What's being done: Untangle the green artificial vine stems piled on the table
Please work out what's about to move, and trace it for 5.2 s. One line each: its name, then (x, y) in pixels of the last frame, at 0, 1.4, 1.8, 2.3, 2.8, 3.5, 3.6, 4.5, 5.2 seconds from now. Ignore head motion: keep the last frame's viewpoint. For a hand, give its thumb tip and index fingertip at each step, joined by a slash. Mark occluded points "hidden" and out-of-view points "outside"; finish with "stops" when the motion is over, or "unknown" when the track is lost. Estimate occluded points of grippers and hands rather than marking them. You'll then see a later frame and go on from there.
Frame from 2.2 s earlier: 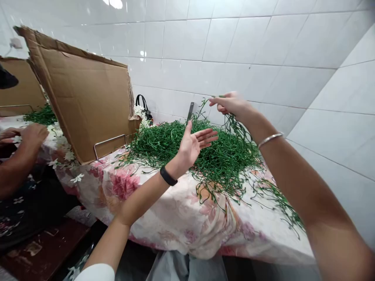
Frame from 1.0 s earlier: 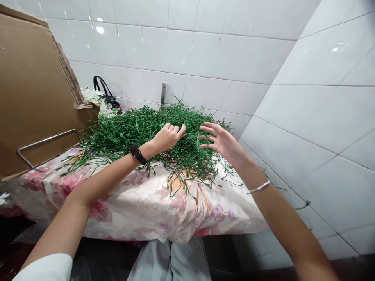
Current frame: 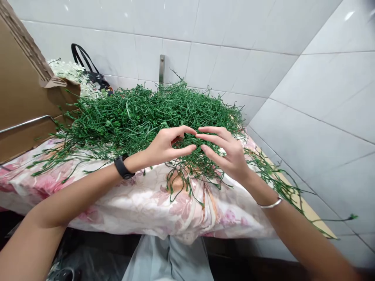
left hand: (196, 147)/(196, 137) (194, 151)/(192, 156) (195, 153)/(195, 155) (195, 153)/(191, 155) (192, 146)/(184, 154) (198, 153)/(192, 157) (197, 151)/(191, 156) (191, 146)/(190, 147) (192, 151)/(190, 147)
right hand: (204, 148)/(195, 138) (200, 153)/(193, 149) (201, 153)/(198, 150) (200, 148)/(201, 159) (190, 162)/(193, 145) (192, 160)/(198, 149) (194, 158)/(197, 149) (210, 140)/(206, 132) (199, 151)/(197, 149)

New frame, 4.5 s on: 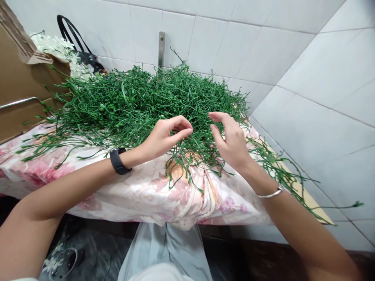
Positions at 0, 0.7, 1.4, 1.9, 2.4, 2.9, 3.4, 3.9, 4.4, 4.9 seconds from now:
thin green artificial vine stem: hidden hidden hidden hidden hidden hidden hidden (203, 139) (195, 142) (200, 146)
left hand: (193, 131)/(192, 132) (194, 136)/(192, 132) (192, 133)/(193, 132) (197, 141)/(196, 143) (195, 138)/(196, 139) (198, 139)/(196, 139) (192, 141)/(192, 143) (195, 135)/(196, 137) (194, 140)/(193, 145) (198, 149)/(197, 153)
right hand: (213, 125)/(209, 117) (201, 136)/(199, 134) (203, 136)/(192, 127) (206, 134)/(204, 133) (199, 138)/(197, 134) (203, 137)/(199, 133) (203, 133)/(199, 132) (206, 156)/(203, 138) (203, 146)/(192, 131) (198, 149)/(200, 146)

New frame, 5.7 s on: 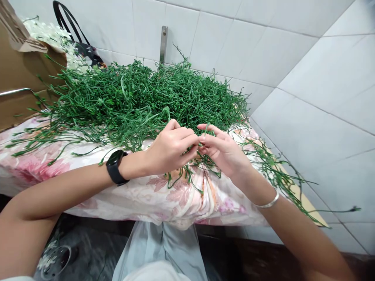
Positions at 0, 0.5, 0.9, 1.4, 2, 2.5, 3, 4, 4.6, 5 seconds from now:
thin green artificial vine stem: (200, 140) (183, 142) (186, 150) hidden hidden hidden hidden hidden hidden hidden
left hand: (197, 144)/(193, 147) (195, 131)/(191, 135) (198, 145)/(196, 150) (196, 137)/(194, 137) (209, 158)/(205, 160) (193, 116)/(198, 122) (202, 140)/(198, 135) (198, 139)/(195, 138) (194, 137)/(192, 139) (196, 144)/(194, 144)
right hand: (200, 136)/(200, 128) (201, 143)/(197, 132) (201, 147)/(196, 142) (196, 159)/(205, 151) (204, 134)/(215, 135) (213, 128)/(216, 111) (196, 146)/(198, 136) (202, 140)/(199, 137) (200, 137)/(200, 141) (201, 137)/(207, 149)

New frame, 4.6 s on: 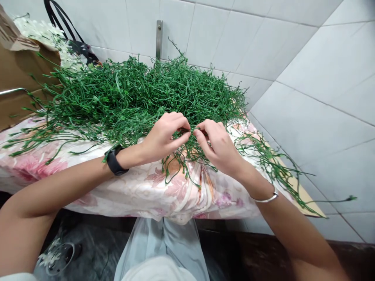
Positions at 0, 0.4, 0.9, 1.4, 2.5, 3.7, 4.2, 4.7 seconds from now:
left hand: (190, 132)/(188, 134) (193, 138)/(190, 139) (184, 125)/(182, 126) (187, 127)/(186, 125) (193, 137)/(192, 138) (187, 139)/(187, 141) (192, 133)/(187, 139) (191, 133)/(190, 139)
right hand: (196, 132)/(196, 136) (197, 131)/(203, 143) (233, 101)/(242, 120) (216, 116)/(212, 110) (203, 129)/(202, 132) (203, 128)/(204, 135) (210, 124)/(202, 134) (214, 121)/(202, 130)

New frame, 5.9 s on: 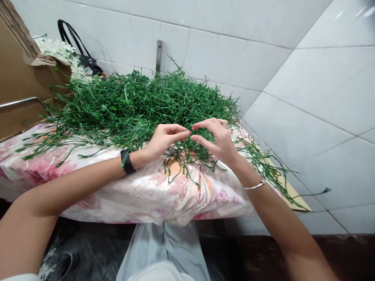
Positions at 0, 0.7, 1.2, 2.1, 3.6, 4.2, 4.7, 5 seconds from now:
long green artificial vine stem with buds: hidden hidden hidden hidden (214, 116) (238, 103) (232, 15) outside
left hand: (192, 134)/(191, 134) (188, 143)/(191, 140) (187, 137)/(185, 132) (186, 127)/(189, 127) (185, 130)/(191, 114) (172, 117)/(180, 99) (178, 117)/(170, 77) (181, 121)/(175, 82)
right hand: (192, 137)/(193, 129) (200, 134)/(199, 141) (214, 122)/(210, 126) (201, 132)/(203, 136) (223, 117)/(213, 112) (263, 97)/(259, 95) outside outside

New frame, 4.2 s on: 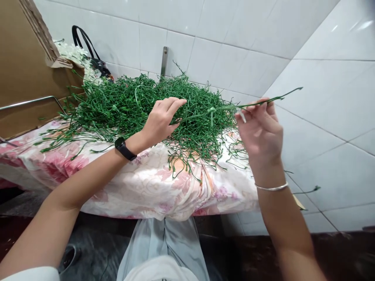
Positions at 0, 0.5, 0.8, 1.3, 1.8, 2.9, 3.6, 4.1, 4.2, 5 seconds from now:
long green artificial vine stem with buds: (237, 108) (234, 35) (231, 10) (203, 61) outside hidden hidden hidden hidden hidden
left hand: (177, 119)/(186, 102) (184, 118)/(179, 83) (187, 122)/(183, 88) (156, 52)/(205, 82) (177, 37)/(178, 7) (199, 128)/(201, 113) (190, 128)/(190, 126) (194, 125)/(189, 128) (195, 127)/(191, 129) (192, 131)/(194, 132)
right hand: (259, 104)/(256, 102) outside outside (211, 83)/(195, 83) (216, 97)/(210, 71) (207, 118)/(203, 114) (212, 112)/(209, 118) (199, 127)/(198, 126) (196, 128)/(196, 126) (202, 124)/(198, 128)

